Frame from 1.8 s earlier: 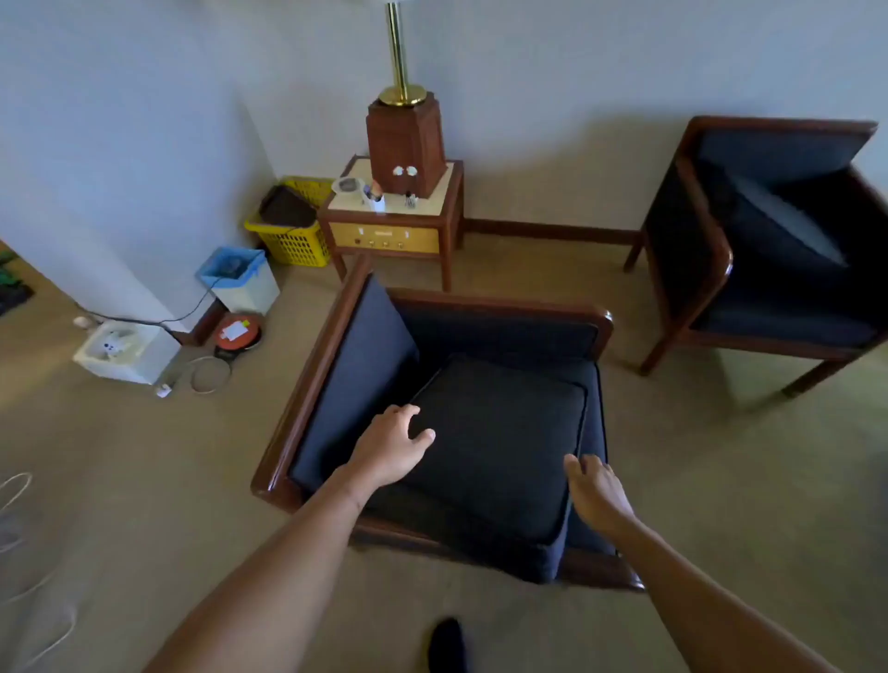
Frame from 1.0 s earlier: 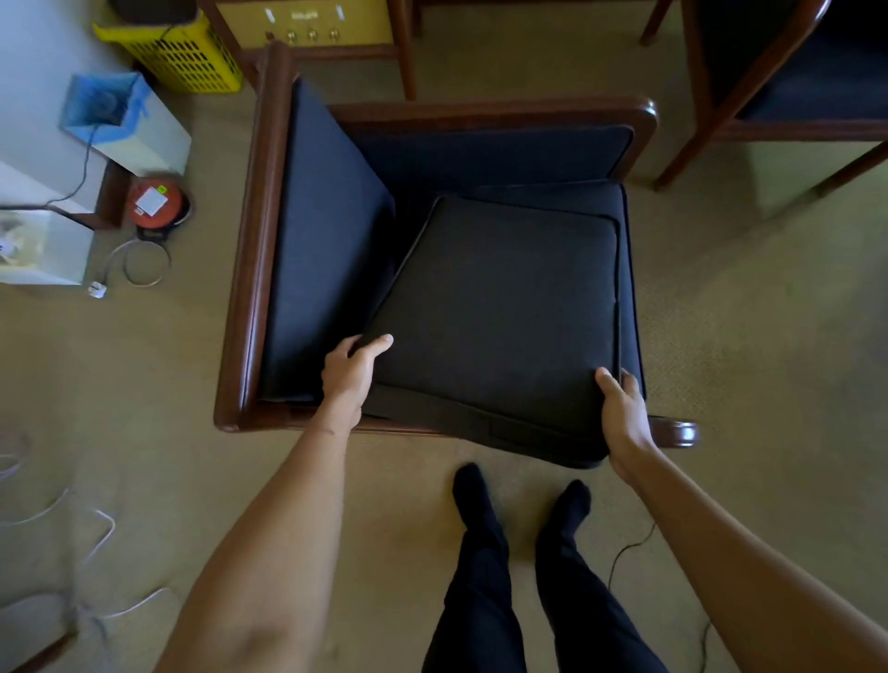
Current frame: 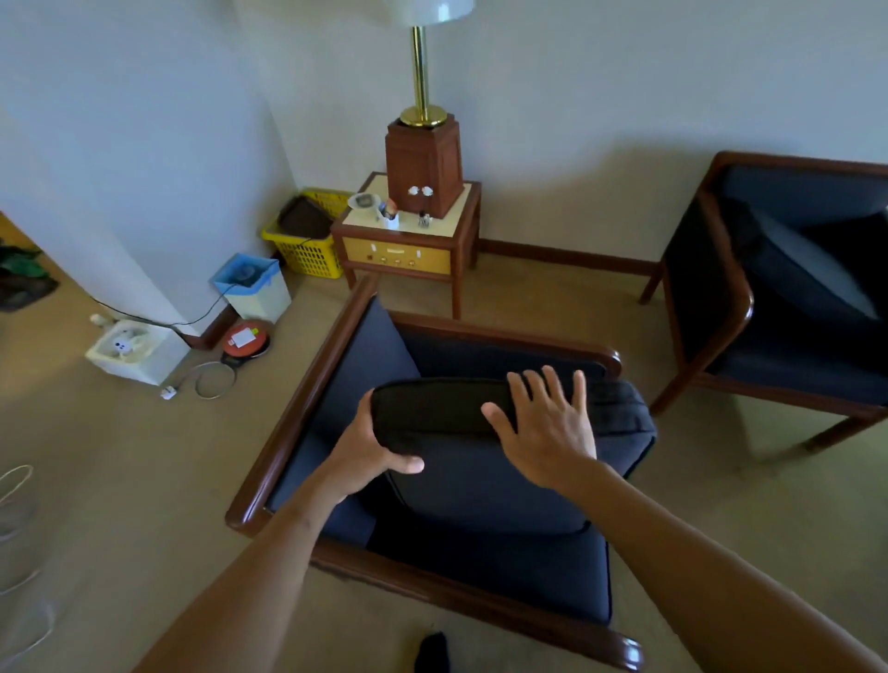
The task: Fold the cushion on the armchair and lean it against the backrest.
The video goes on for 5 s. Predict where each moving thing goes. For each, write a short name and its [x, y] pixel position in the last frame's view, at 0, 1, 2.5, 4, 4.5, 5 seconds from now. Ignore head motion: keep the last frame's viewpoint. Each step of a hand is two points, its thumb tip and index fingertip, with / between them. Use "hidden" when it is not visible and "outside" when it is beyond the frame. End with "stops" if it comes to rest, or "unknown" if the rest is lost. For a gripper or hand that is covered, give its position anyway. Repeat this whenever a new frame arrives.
dark armchair cushion: [497, 455] [537, 410] [539, 464] [467, 368] [388, 374] [390, 367]
left hand: [421, 468]/[390, 391] [530, 397]/[518, 340] [407, 437]/[396, 433] [355, 492]/[339, 510] [301, 484]/[291, 502] [297, 471]/[276, 494]
right hand: [491, 402]/[516, 371] [580, 383]/[622, 350] [669, 426]/[670, 431] [469, 268]/[467, 271] [392, 291]/[394, 298] [386, 296]/[387, 292]

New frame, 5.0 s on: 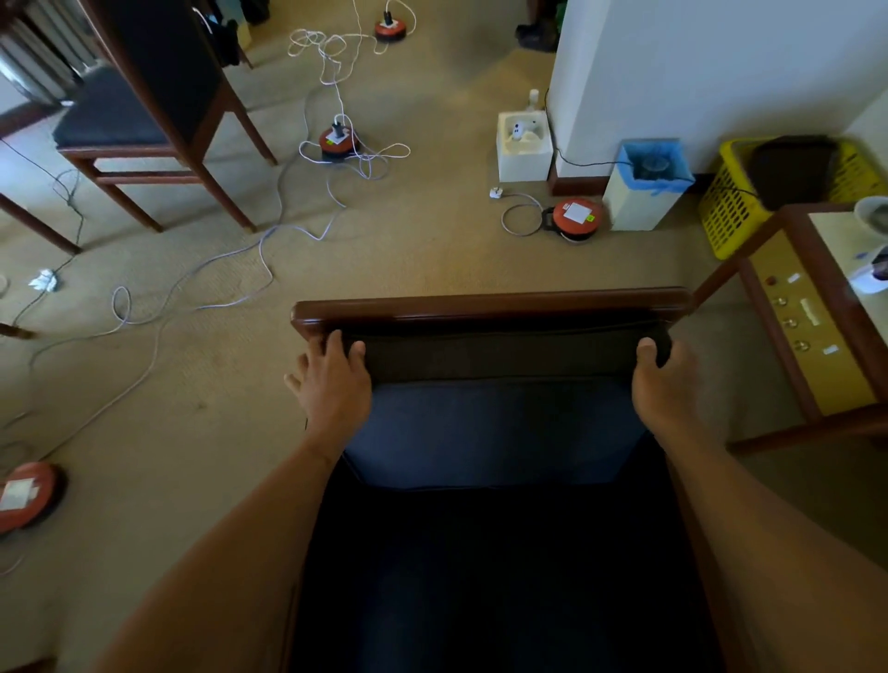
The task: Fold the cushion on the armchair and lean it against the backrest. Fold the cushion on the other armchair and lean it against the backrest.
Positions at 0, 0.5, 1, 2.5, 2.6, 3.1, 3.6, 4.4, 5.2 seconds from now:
dark armchair cushion: [499, 402] [504, 483] [504, 483] hidden hidden hidden hidden hidden hidden
left hand: [355, 345]/[336, 337] [782, 560]/[781, 489] unknown
right hand: [652, 339]/[669, 338] outside unknown

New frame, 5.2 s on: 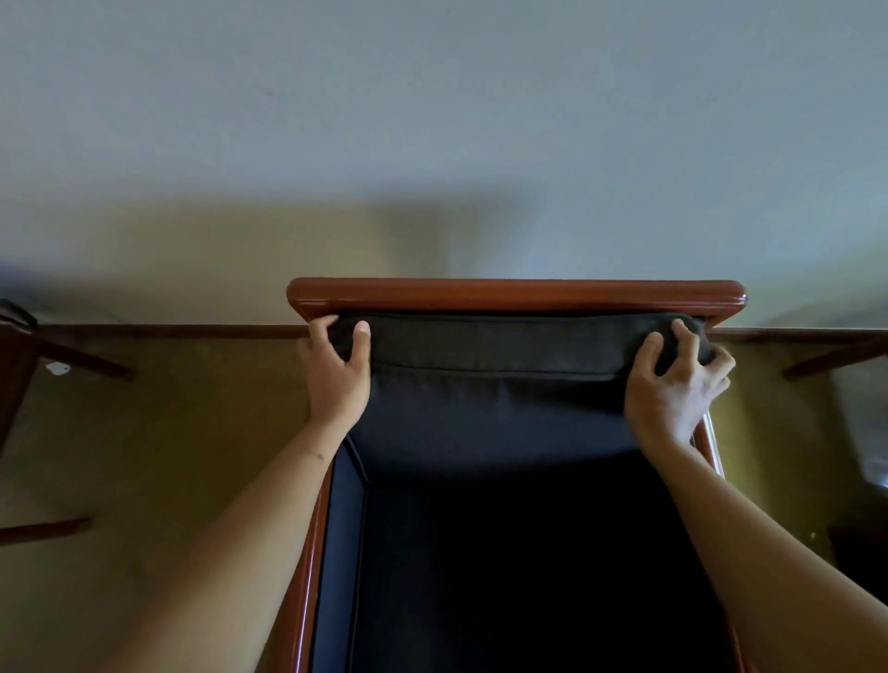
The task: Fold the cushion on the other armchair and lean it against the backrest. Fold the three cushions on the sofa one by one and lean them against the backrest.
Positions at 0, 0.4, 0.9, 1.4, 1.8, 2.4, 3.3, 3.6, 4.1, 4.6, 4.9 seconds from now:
dark armchair cushion: [506, 389] [546, 429] outside outside hidden hidden hidden hidden hidden hidden hidden
left hand: [362, 323]/[342, 319] [432, 351]/[418, 320] outside unknown
right hand: [657, 339]/[670, 328] [676, 385]/[702, 345] outside unknown

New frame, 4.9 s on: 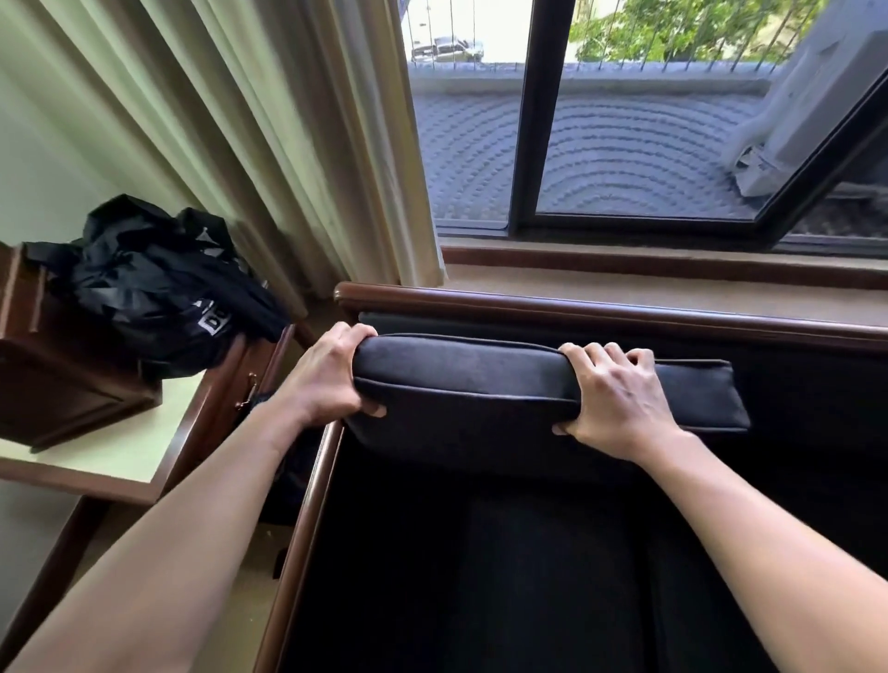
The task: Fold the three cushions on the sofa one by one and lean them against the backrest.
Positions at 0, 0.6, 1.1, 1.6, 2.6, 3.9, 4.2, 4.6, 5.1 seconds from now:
dark piped sofa cushion: [534, 409] [523, 391] [497, 400] stops
dark piped sofa cushion: hidden hidden hidden outside outside outside outside [863, 634] outside
left hand: [386, 416]/[378, 337] [390, 385]/[373, 316] [492, 477]/[489, 420] [794, 614]/[767, 573] [872, 665]/[808, 630] outside outside [791, 623]/[729, 609] [855, 441]/[792, 425]
right hand: [556, 438]/[570, 356] [544, 400]/[559, 327] [675, 515]/[709, 470] outside outside outside outside outside outside

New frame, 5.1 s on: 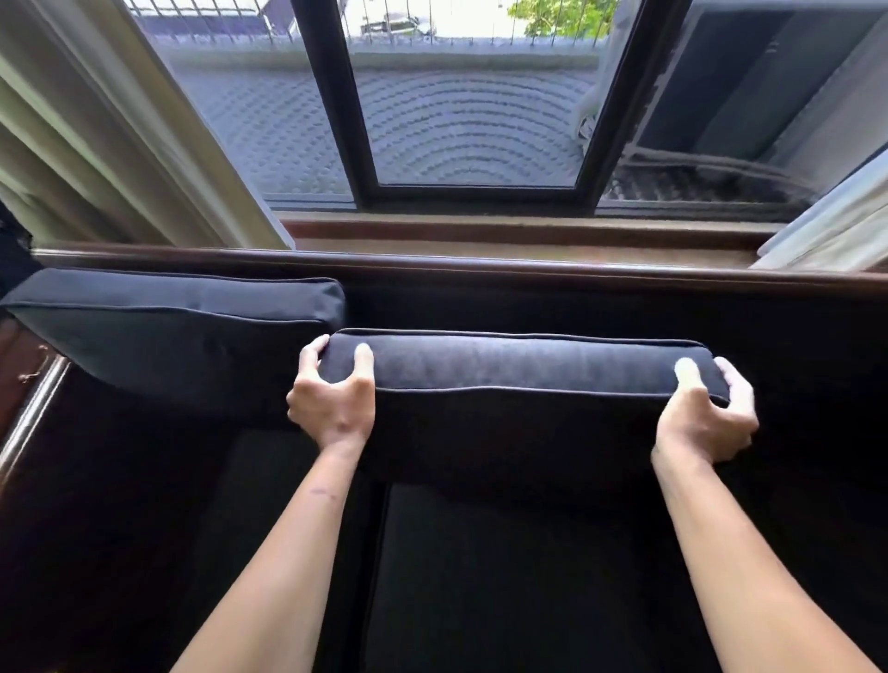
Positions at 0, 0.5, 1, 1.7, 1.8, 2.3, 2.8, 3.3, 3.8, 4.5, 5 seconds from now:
dark piped sofa cushion: [524, 409] [503, 358] [498, 364] [459, 355] stops
dark piped sofa cushion: [773, 572] [773, 572] [773, 572] [773, 572] [773, 572] [760, 592] [767, 594] [802, 493] [764, 525] [814, 555] [718, 528]
left hand: [359, 344]/[328, 336] [432, 314]/[379, 284] [448, 328]/[433, 296] [752, 528]/[713, 500] [744, 539]/[688, 511] [719, 489]/[655, 495] [725, 488]/[643, 484] [741, 473]/[698, 452] [722, 569]/[653, 497] outside/[812, 543] outside
right hand: [692, 362]/[719, 356] [639, 320]/[660, 305] [632, 322]/[655, 313] [878, 558]/outside [885, 569]/outside outside outside outside outside outside outside

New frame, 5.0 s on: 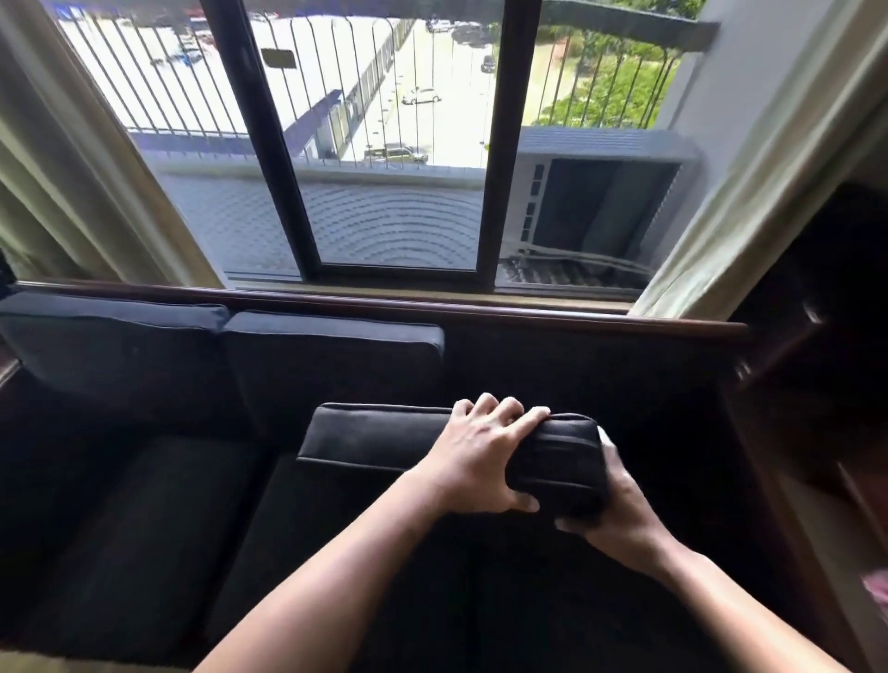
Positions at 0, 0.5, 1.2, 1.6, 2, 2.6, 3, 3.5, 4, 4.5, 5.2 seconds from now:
dark piped sofa cushion: [336, 368] [336, 368] [336, 368] [336, 368] [336, 368] [336, 368] [336, 368] [336, 368] [336, 368] [336, 368] [366, 380]
dark piped sofa cushion: [458, 472] [522, 490] [490, 471] [502, 490] [536, 512] [556, 502] [560, 448] [575, 408] [584, 427] [633, 420] [633, 420]
left hand: [532, 510]/[540, 410] [403, 494]/[401, 403] [579, 449]/[568, 377] [698, 475]/[660, 408] [571, 464]/[561, 431] [484, 437]/[445, 435] [507, 378]/[479, 380] [535, 330]/[505, 334] [533, 339]/[496, 345] [417, 343]/[420, 342] [262, 324]/[222, 333]
right hand: [562, 533]/[575, 425] [474, 511]/[501, 421] [614, 482]/[628, 410] [719, 419]/[701, 412] [706, 447]/[723, 441] [719, 436]/[730, 440] [738, 384]/[744, 390] [739, 335]/[745, 339] [721, 358]/[726, 356] [491, 346]/[495, 331] [357, 373]/[377, 321]

